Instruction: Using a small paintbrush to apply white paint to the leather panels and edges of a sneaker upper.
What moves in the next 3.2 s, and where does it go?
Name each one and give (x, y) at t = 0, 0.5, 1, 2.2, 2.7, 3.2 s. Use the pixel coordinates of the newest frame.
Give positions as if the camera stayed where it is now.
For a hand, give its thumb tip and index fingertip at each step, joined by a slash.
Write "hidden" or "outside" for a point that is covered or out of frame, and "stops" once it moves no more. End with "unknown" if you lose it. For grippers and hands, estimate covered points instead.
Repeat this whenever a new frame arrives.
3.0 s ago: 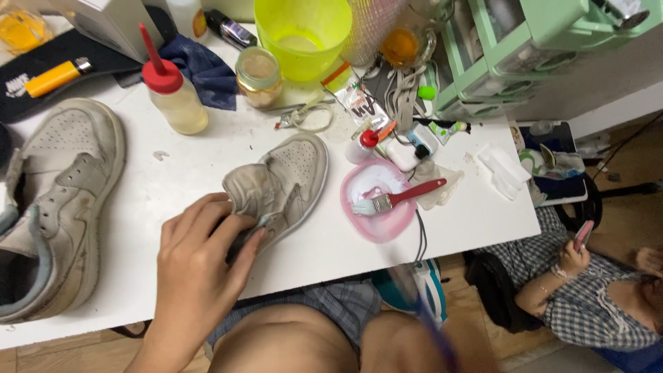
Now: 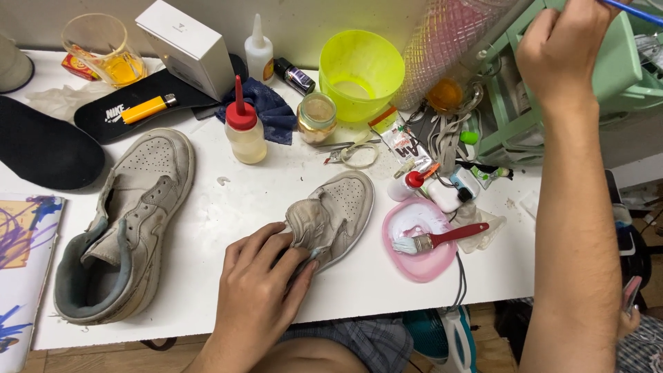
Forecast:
thin blue paintbrush: (632, 10) (633, 3) hidden hidden (619, 50) (611, 85)
left hand: (311, 263)/(305, 257) (311, 263)/(305, 258) (312, 262)/(306, 258) (311, 263)/(305, 259) (314, 277)/(307, 259) (311, 281)/(295, 265)

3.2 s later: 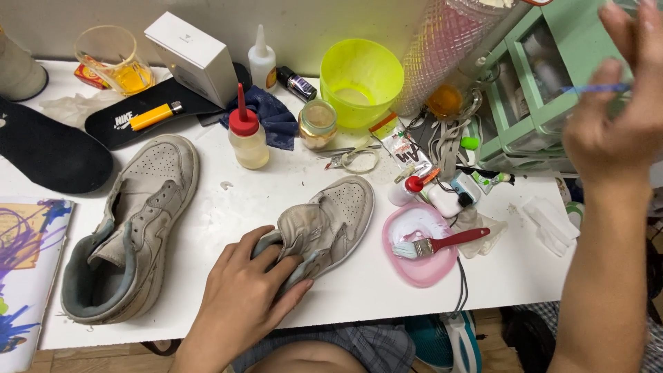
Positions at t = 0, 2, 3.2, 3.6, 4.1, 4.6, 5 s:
beige sneaker with white-painted sole: (314, 234) (309, 230) (331, 267) (332, 264) (325, 262) stops
thin blue paintbrush: (601, 89) hidden (457, 235) (456, 237) (475, 274) (440, 321) (429, 336)
left hand: (309, 283)/(294, 267) (293, 269)/(289, 259) (298, 312)/(300, 293) (292, 295)/(303, 292) (289, 297)/(296, 279) (273, 305)/(283, 298) (272, 304)/(287, 291)
right hand: (613, 63)/(629, 12) (543, 175)/(531, 161) (437, 228)/(437, 230) (435, 229)/(432, 233) (474, 266)/(478, 270) (433, 325)/(427, 319) (418, 330)/(406, 329)

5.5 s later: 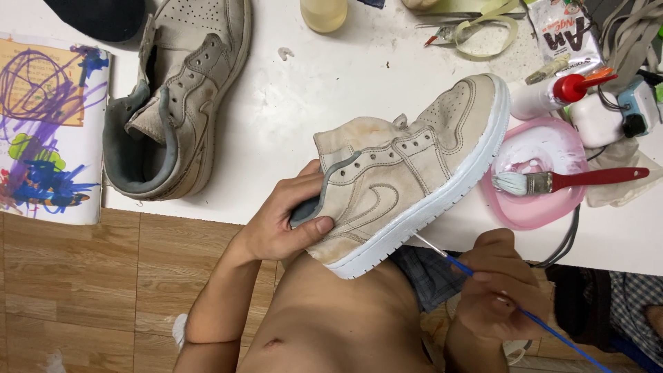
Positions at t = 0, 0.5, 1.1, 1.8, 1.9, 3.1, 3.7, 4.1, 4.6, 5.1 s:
thin blue paintbrush: (508, 300) (484, 309) (486, 310) (486, 310) (495, 306) (600, 187) (594, 197) (561, 300) (491, 305) (497, 303)
left hand: (330, 221)/(349, 202) (328, 222)/(347, 205) (328, 221)/(353, 197) (328, 226)/(335, 213) (330, 227)/(329, 216) (331, 226)/(345, 210) (331, 222)/(327, 216) (329, 225)/(339, 212) (330, 223)/(332, 216) (330, 223)/(326, 217)
right hand: (501, 288)/(480, 282) (479, 311)/(464, 291) (481, 311)/(464, 289) (482, 295)/(465, 294) (494, 306)/(472, 291) (571, 159)/(563, 168) (565, 173)/(552, 180) (591, 314)/(560, 296) (489, 313)/(469, 291) (500, 316)/(487, 290)

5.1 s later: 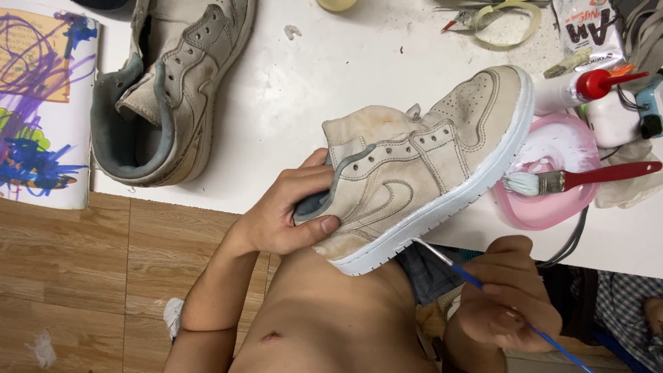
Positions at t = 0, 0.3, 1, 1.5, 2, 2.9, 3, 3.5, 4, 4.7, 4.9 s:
beige sneaker with white-painted sole: (418, 172) (419, 172) (416, 174) (417, 174) (416, 173) (417, 174) (417, 173) (418, 178) (417, 191) stops
thin blue paintbrush: (506, 307) (503, 304) (441, 310) (441, 312) (449, 311) (440, 313) (467, 308) (462, 306) (483, 361) (475, 337) (453, 343)
left hand: (337, 220)/(331, 212) (337, 218)/(351, 201) (334, 221)/(345, 204) (334, 219)/(347, 205) (334, 219)/(345, 206) (337, 219)/(338, 210) (335, 220)/(346, 207) (334, 224)/(350, 204) (334, 225)/(359, 187) (331, 224)/(350, 197) (332, 227)/(336, 211)
right hand: (510, 321)/(494, 292) (511, 317)/(492, 293) (447, 324)/(454, 322) (446, 333)/(447, 315) (454, 328)/(445, 309) (451, 329)/(447, 316) (472, 319)/(457, 308) (470, 318)/(463, 304) (466, 338)/(454, 314) (472, 329)/(455, 315) (457, 342)/(446, 320)

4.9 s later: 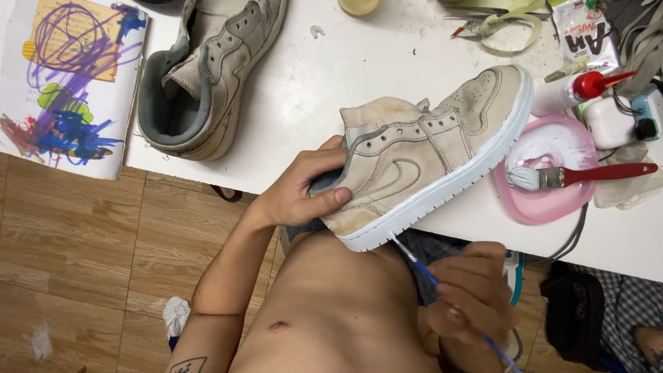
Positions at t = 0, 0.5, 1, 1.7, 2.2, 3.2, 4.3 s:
thin blue paintbrush: (456, 305) (458, 294) (459, 293) (460, 292) (490, 287) stops
left hand: (347, 191)/(350, 184) (348, 189)/(354, 182) (349, 189)/(357, 181) (345, 190)/(339, 188) (345, 190)/(336, 187) (346, 191)/(342, 187) (345, 189)/(341, 187)
right hand: (460, 301)/(450, 286) (458, 300)/(451, 304) (460, 292)/(451, 300) (466, 288)/(452, 280) (503, 293)/(478, 283) (491, 284)/(472, 273) (496, 291)/(475, 277)

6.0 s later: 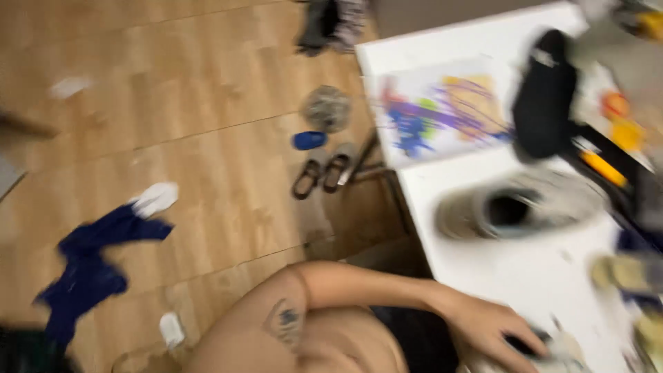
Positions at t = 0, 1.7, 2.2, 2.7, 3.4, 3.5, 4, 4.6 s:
beige sneaker with white-painted sole: (544, 352) hidden outside (528, 370) outside outside outside outside

